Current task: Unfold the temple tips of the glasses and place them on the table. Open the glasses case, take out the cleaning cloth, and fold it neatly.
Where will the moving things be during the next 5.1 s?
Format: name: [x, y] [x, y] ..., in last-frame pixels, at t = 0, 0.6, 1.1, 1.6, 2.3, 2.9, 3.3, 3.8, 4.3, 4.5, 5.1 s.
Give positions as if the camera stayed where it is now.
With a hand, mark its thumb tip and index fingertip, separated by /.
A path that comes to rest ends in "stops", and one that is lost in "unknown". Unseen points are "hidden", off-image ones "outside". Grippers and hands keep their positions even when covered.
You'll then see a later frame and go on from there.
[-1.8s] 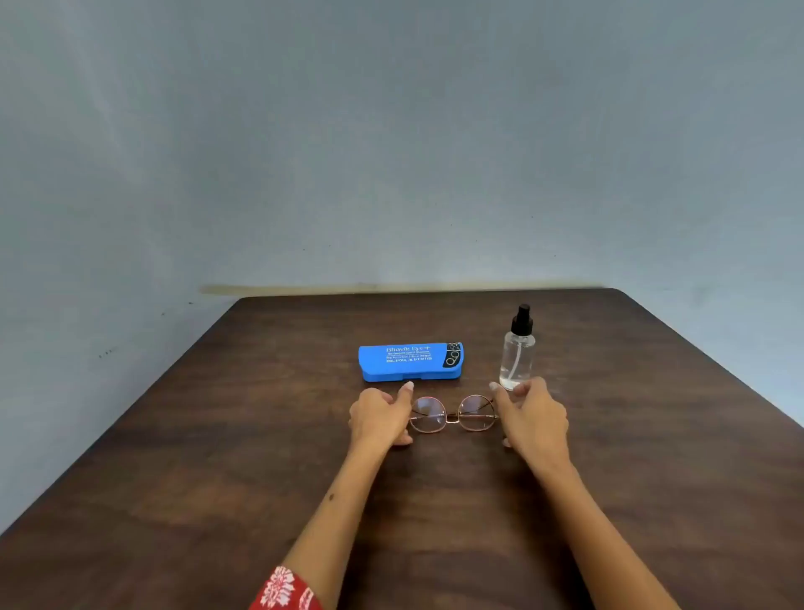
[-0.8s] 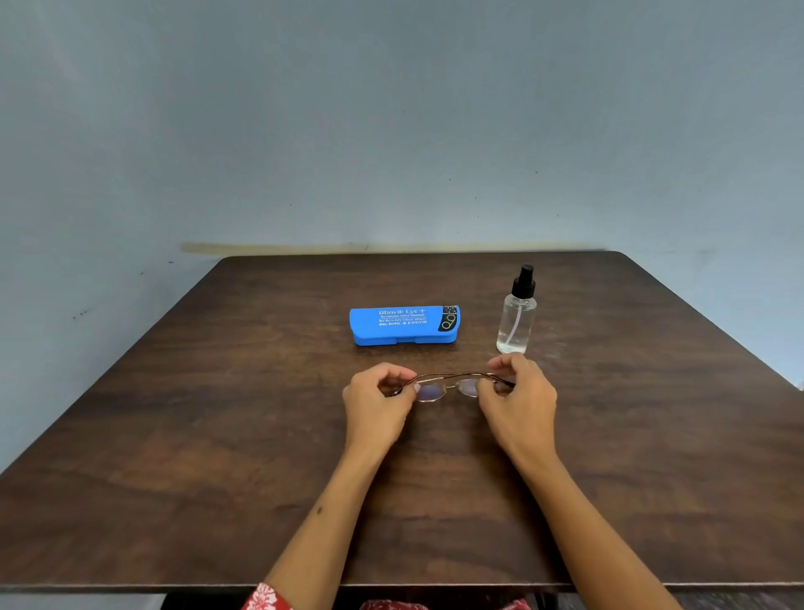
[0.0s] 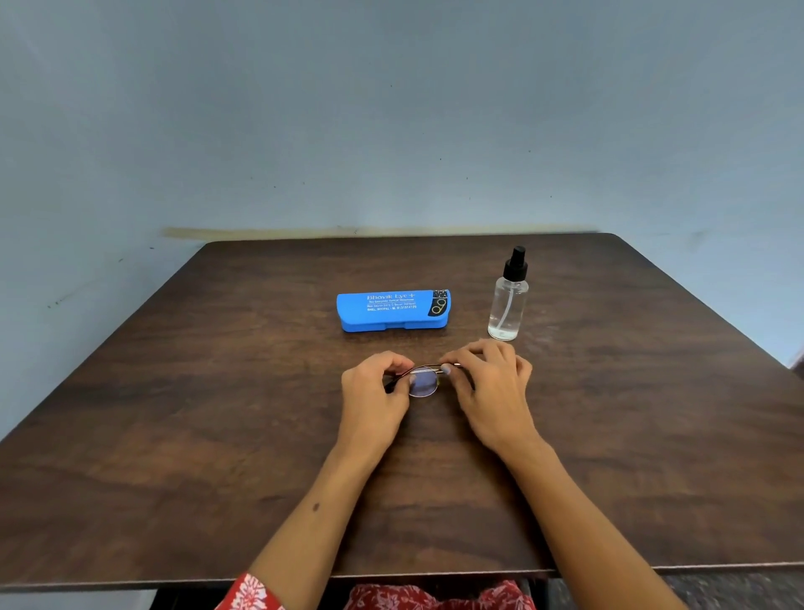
metal-framed eyeglasses: [443, 374] [448, 378] [448, 378] [453, 377] [464, 378] stops
blue glasses case: [393, 309] [393, 309] [393, 309] [393, 309] [393, 309] [393, 309] [393, 309] [366, 321] [365, 320] [363, 319] [363, 307]
left hand: [407, 377]/[415, 367] [413, 378]/[419, 369] [412, 374]/[417, 366] [409, 385]/[418, 375] [420, 368]/[410, 354] [348, 344]/[318, 296] [356, 341]/[323, 292] [338, 340]/[319, 296] [334, 342]/[319, 299] [342, 343]/[309, 289] [345, 342]/[312, 289]
right hand: [449, 364]/[442, 361] [476, 344]/[470, 340] [513, 334]/[503, 332] [523, 335]/[513, 329] [532, 337]/[530, 324] [335, 352]/[324, 314] [370, 313]/[386, 277] [352, 325]/[352, 309] [349, 328]/[345, 307] [345, 311]/[340, 298] [344, 277]/[345, 273]

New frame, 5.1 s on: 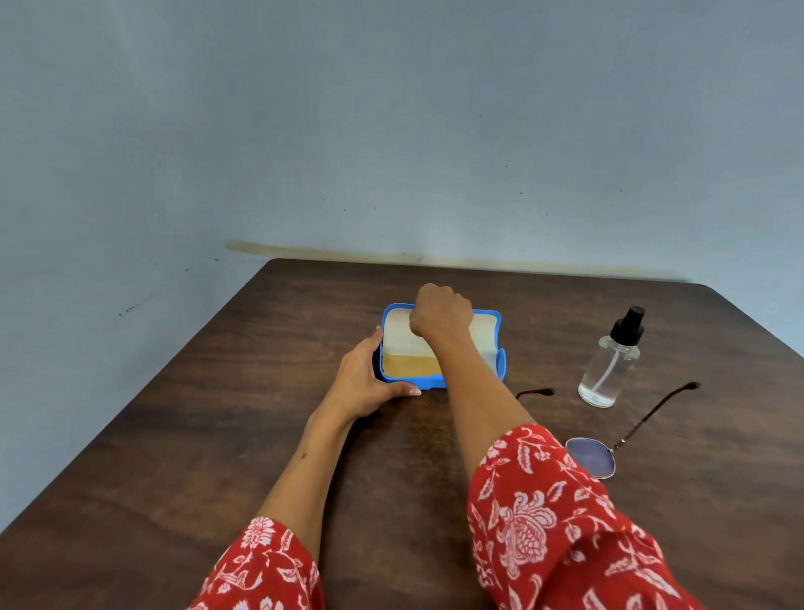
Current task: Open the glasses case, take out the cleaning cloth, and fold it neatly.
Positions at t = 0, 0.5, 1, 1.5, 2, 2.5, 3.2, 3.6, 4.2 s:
yellow cleaning cloth: [417, 366] [417, 366] [411, 366] [409, 367] [425, 336] [534, 395] hidden hidden hidden
left hand: [419, 389]/[385, 324] [419, 390]/[385, 326] [415, 385]/[384, 323] [420, 387]/[382, 323] [409, 376]/[377, 318] [404, 369]/[369, 309] [546, 538]/[547, 503] [538, 549]/[536, 501] [510, 513]/[517, 481]
right hand: [422, 316]/[422, 312] [457, 347]/[463, 335] [454, 357]/[462, 345] [457, 357]/[461, 346] [442, 300]/[445, 299] [484, 295]/[478, 280] [523, 414]/[512, 362] [555, 432]/[574, 435] [499, 487]/[514, 454]

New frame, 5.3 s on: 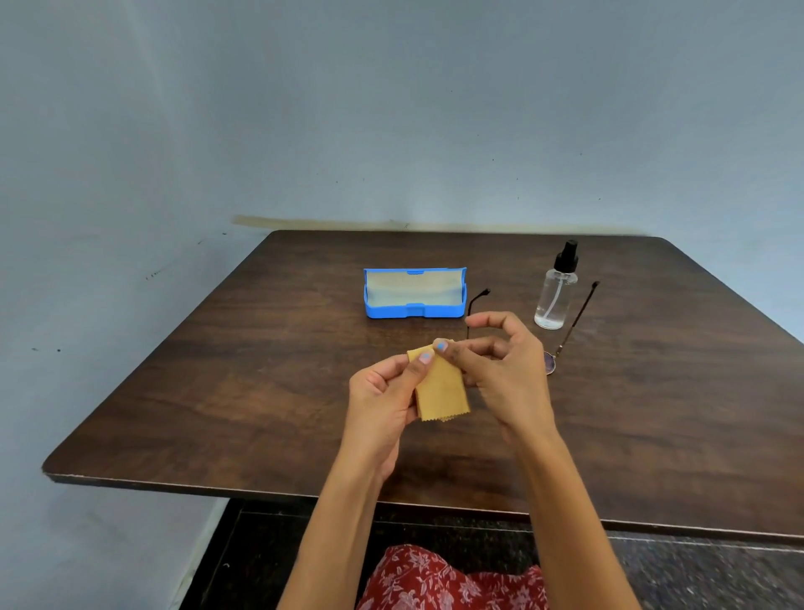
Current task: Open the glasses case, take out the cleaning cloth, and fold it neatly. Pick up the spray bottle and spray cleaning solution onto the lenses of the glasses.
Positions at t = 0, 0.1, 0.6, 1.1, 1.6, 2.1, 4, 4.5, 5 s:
yellow cleaning cloth: [440, 384] [439, 383] [442, 379] [442, 385] [445, 399] [442, 412] stops
clear spray bottle with black nozzle: [558, 288] [558, 288] [558, 288] [558, 288] [558, 288] [558, 288] hidden hidden [588, 364]
left hand: [430, 354]/[438, 347] [428, 353]/[436, 346] [435, 380]/[438, 354] [420, 370]/[426, 358] [440, 394]/[435, 384] [429, 402]/[433, 385] unknown
right hand: [436, 339]/[465, 321] [437, 340]/[459, 327] [444, 377]/[444, 363] [462, 380]/[450, 379] [451, 395]/[445, 389] [451, 410]/[440, 397] unknown

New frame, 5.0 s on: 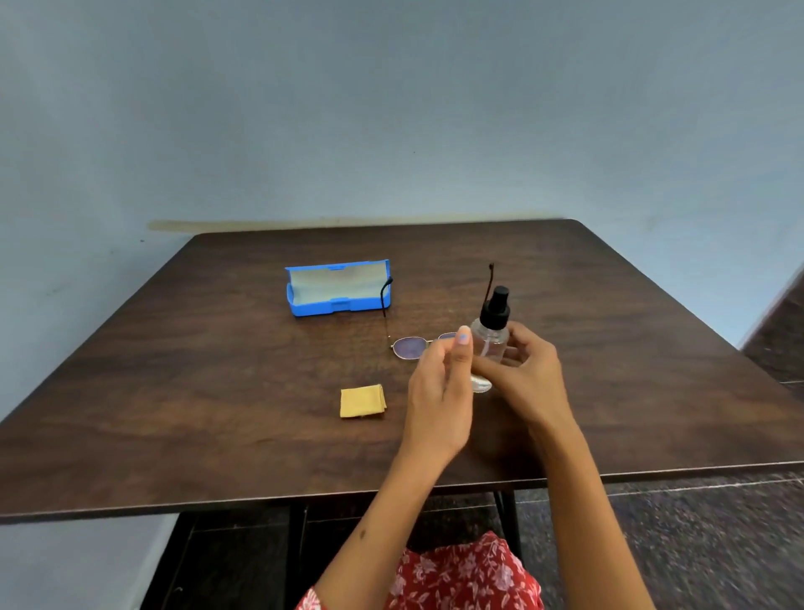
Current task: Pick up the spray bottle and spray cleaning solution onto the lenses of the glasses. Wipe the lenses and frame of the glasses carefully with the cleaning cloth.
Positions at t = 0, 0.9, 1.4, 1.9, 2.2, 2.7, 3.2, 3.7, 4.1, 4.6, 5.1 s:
metal-framed eyeglasses: [432, 341] [433, 343] [420, 320] [407, 299] [405, 298] [403, 297] [396, 297] [388, 295] stops
clear spray bottle with black nozzle: [489, 342] [469, 355] [445, 345] [419, 341] [418, 342] [461, 335] [470, 329] [491, 281] stops
left hand: [466, 329]/[484, 346] [398, 350]/[397, 340] [380, 326]/[380, 315] [364, 308]/[363, 295] [363, 306]/[360, 292] [360, 307]/[357, 292] [354, 305]/[352, 289] [348, 304]/[345, 293] [347, 304]/[344, 291] [345, 305]/[343, 293] [347, 308]/[345, 299]
right hand: [463, 353]/[459, 332] [451, 336]/[445, 295] [425, 343]/[420, 279] [407, 340]/[387, 284] [407, 344]/[387, 291] [453, 337]/[440, 273] [450, 327]/[469, 262] [471, 277]/[493, 262] [473, 274]/[498, 255] [402, 348]/[417, 343] [355, 406]/[365, 393]

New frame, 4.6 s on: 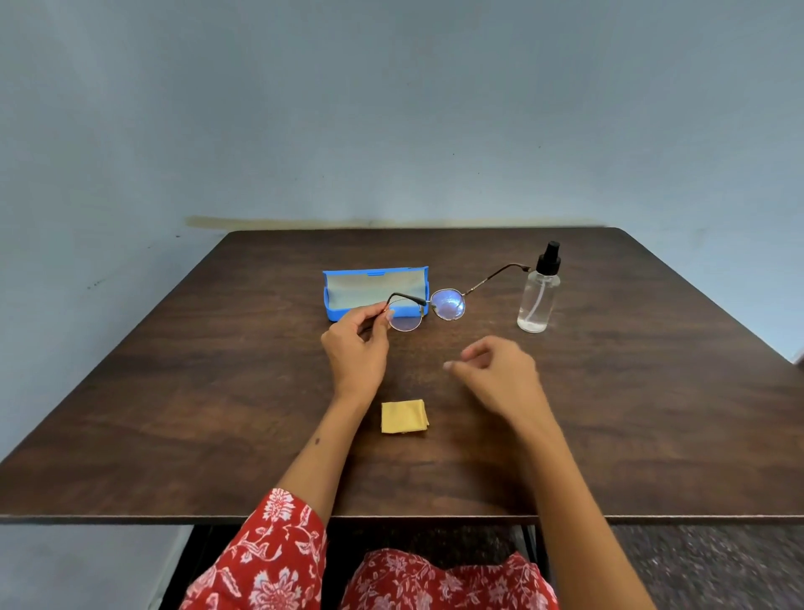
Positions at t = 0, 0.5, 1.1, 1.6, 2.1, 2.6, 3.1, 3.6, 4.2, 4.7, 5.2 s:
metal-framed eyeglasses: [427, 306] [427, 308] [446, 315] stops
yellow cleaning cloth: [404, 416] [403, 418] [442, 329] [426, 330] [432, 326] [426, 331] [435, 326] [423, 332] [418, 336] [429, 326] [418, 336]
left hand: [385, 313]/[383, 300] [386, 317]/[384, 307] [413, 328]/[408, 316] [415, 332]/[415, 317] [418, 331]/[417, 316] [416, 327]/[417, 313] [416, 327]/[414, 313] stops
right hand: [445, 362]/[460, 357] [394, 420]/[406, 407] [447, 334]/[439, 323] [431, 352]/[422, 340] [437, 349]/[431, 340] [432, 352]/[423, 335] [436, 352]/[433, 334] [425, 358]/[420, 336] [424, 359]/[415, 341] [435, 351]/[429, 335] [426, 356]/[417, 339]

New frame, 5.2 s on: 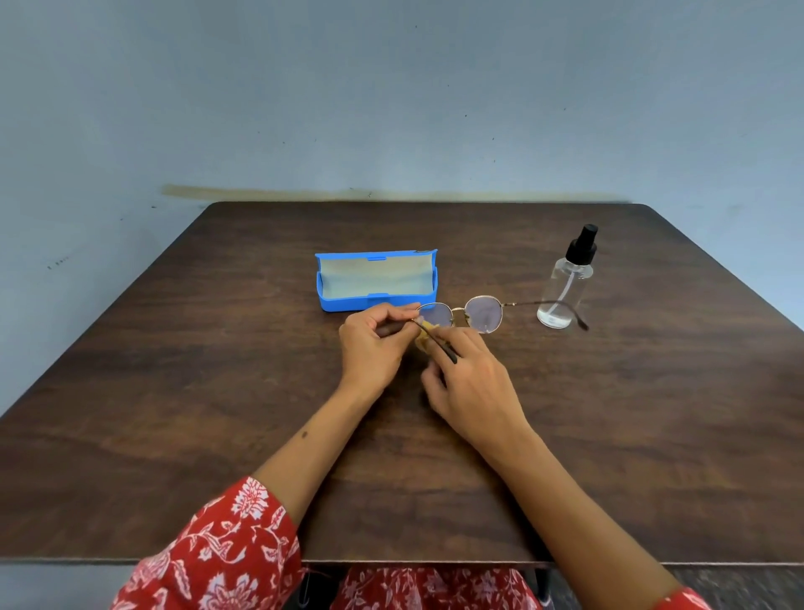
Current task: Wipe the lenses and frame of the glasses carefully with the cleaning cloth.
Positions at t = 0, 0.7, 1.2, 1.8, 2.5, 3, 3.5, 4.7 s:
metal-framed eyeglasses: [459, 311] [459, 310] [458, 316] [459, 314] [458, 316] [458, 310] [458, 315] [473, 319]
yellow cleaning cloth: [426, 335] [439, 324] [427, 336] [428, 326] [426, 335] [438, 321] [424, 336] [440, 314]
right hand: [436, 359]/[424, 337] [445, 353]/[436, 336] [437, 359]/[423, 335] [438, 355]/[425, 333] [435, 359]/[423, 342] [450, 353]/[436, 329] [434, 359]/[421, 337] [454, 341]/[446, 318]

